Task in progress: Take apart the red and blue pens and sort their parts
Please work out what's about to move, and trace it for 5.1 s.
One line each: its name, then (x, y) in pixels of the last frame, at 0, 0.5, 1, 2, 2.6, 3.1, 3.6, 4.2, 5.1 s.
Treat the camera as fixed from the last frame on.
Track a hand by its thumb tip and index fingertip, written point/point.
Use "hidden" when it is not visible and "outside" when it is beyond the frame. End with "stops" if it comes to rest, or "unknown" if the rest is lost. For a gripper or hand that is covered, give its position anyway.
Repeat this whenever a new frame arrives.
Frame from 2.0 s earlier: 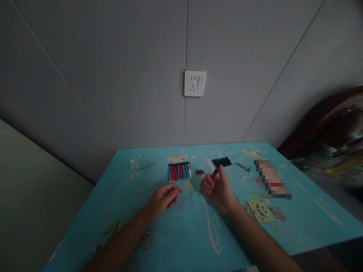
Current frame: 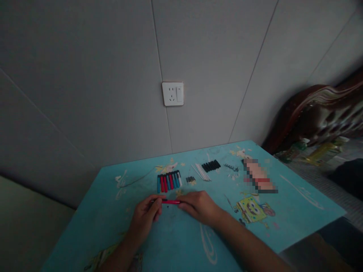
red pen with black grip: (171, 202) (167, 198) (167, 198) (219, 149) stops
white pen barrel: (180, 178) (180, 178) (180, 178) (180, 178) (180, 178) (180, 178) (183, 176) (168, 202) (162, 197)
left hand: (161, 199)/(165, 198) (158, 197)/(162, 196) (157, 196)/(158, 194) (169, 214)/(176, 210) (170, 216)/(175, 214) (168, 214)/(174, 212) (169, 213)/(176, 205) (165, 206)/(169, 194) (165, 201)/(166, 198)
right hand: (181, 208)/(175, 204) (185, 199)/(178, 197) (183, 203)/(181, 209) (227, 150)/(225, 151) (220, 149)/(217, 145) (181, 187)/(184, 186) (188, 181)/(188, 183) (176, 211)/(174, 210) (207, 174)/(204, 172)

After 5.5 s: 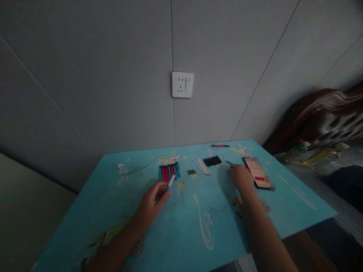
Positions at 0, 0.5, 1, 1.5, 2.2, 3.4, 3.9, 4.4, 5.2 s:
white pen barrel: (170, 184) (172, 189) (175, 189) (173, 190) (164, 191) (161, 181) (162, 183) (161, 183) (168, 193)
thin white ink refill: hidden hidden hidden hidden hidden (185, 176) (184, 178) (182, 180) (182, 187)
left hand: (169, 192)/(169, 186) (169, 193)/(169, 190) (172, 195)/(173, 192) (172, 194)/(173, 192) (168, 192)/(170, 187) (160, 185)/(160, 181) (161, 186)/(162, 183) (161, 186)/(163, 182) (168, 196)/(173, 191)
right hand: (231, 170)/(232, 169) (231, 170)/(232, 172) (194, 175)/(193, 173) (188, 185)/(183, 180) (204, 171)/(205, 174) (197, 176)/(192, 177) (197, 176)/(193, 178) (196, 177)/(191, 178) (190, 185)/(185, 182)

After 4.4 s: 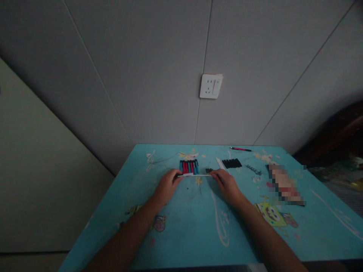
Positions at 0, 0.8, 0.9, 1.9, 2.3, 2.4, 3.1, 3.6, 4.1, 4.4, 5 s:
white pen barrel: (182, 175) (188, 184) (189, 187) (191, 191) (193, 191) (193, 191) (192, 188) (191, 188) (191, 189) (190, 185) (183, 189)
thin white ink refill: (201, 175) (201, 182) (202, 182) (202, 186) (205, 185) (204, 185) (203, 184) (204, 184) (203, 187) (210, 184) (211, 184)
left hand: (182, 177)/(183, 175) (188, 187)/(192, 184) (188, 189)/(193, 185) (191, 193)/(192, 194) (193, 193)/(192, 197) (194, 193)/(195, 194) (193, 191)/(196, 187) (192, 191)/(195, 189) (191, 192)/(193, 190) (190, 188)/(192, 185) (185, 190)/(188, 188)
right hand: (215, 175)/(210, 175) (209, 182)/(204, 177) (209, 182)/(204, 178) (206, 185)/(207, 185) (204, 187)/(202, 187) (202, 186)/(199, 186) (204, 183)/(201, 185) (202, 186)/(200, 188) (199, 190)/(197, 188) (215, 186)/(211, 184) (217, 186)/(214, 184)

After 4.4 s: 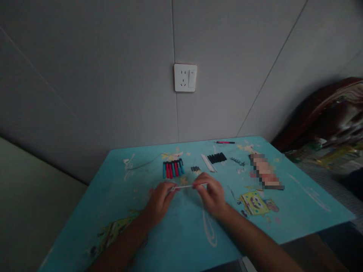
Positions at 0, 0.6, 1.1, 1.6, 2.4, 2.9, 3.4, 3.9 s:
white pen barrel: (173, 189) (165, 195) (173, 192) (176, 193) (169, 186) (171, 187) (173, 188) (176, 190)
thin white ink refill: (192, 186) (192, 186) (183, 189) (182, 190) (173, 183) (174, 185) (177, 187) (178, 190)
small pen spring: hidden hidden hidden hidden hidden (185, 180) (183, 184) (180, 189)
left hand: (173, 193)/(175, 188) (167, 196)/(169, 194) (174, 196)/(180, 188) (175, 196)/(177, 197) (168, 189)/(170, 193) (172, 190)/(175, 189) (173, 192)/(175, 193) (175, 194)/(176, 192)
right hand: (197, 187)/(193, 186) (200, 187)/(196, 186) (188, 192)/(184, 190) (182, 193)/(179, 183) (203, 168)/(203, 170) (190, 182)/(187, 181) (188, 186)/(184, 186) (183, 192)/(177, 187)

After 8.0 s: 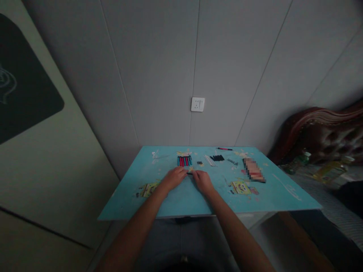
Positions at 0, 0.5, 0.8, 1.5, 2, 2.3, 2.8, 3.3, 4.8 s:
black pen grip section: (190, 173) (189, 173) (190, 174) (188, 174) (188, 175) (190, 168) (193, 164) stops
small pen tip cone: hidden hidden hidden hidden hidden hidden hidden (212, 155) (197, 166)
left hand: (187, 175)/(188, 173) (186, 176)/(187, 174) (187, 176)/(188, 174) (187, 176)/(187, 175) (187, 177)/(187, 176) (187, 171)/(189, 168) (191, 167)/(192, 165) stops
right hand: (193, 173)/(191, 175) (191, 175)/(191, 174) (190, 176)/(189, 175) (191, 175)/(191, 176) (191, 174)/(193, 181) (215, 160)/(214, 158) (231, 160)/(231, 160) (214, 155)/(213, 155) (198, 166)/(197, 165)

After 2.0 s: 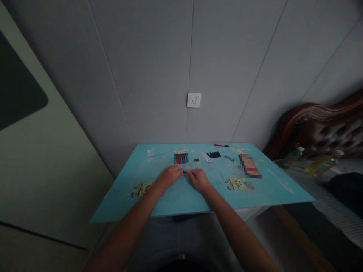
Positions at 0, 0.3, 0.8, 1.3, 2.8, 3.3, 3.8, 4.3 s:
white pen barrel: hidden (182, 166) (186, 163) (186, 162) (186, 164) (187, 162) (183, 158) (184, 160)
black pen grip section: (185, 172) (187, 165) (190, 161) (190, 161) (190, 164) (191, 163) (187, 164) (188, 168)
small pen tip cone: hidden hidden hidden (209, 152) (194, 164) (194, 163) (189, 167) hidden
left hand: (184, 174)/(184, 174) (184, 168)/(186, 165) (188, 164)/(188, 162) (187, 164)/(189, 162) (188, 165)/(190, 164) (187, 165)/(189, 162) (182, 157)/(183, 156) (183, 157)/(185, 159)
right hand: (188, 172)/(190, 178) (212, 157)/(211, 155) (227, 156)/(228, 156) (210, 152)/(210, 152) (194, 163)/(193, 162) (195, 162)/(196, 166) (191, 168)/(190, 159) (189, 173)/(184, 170)

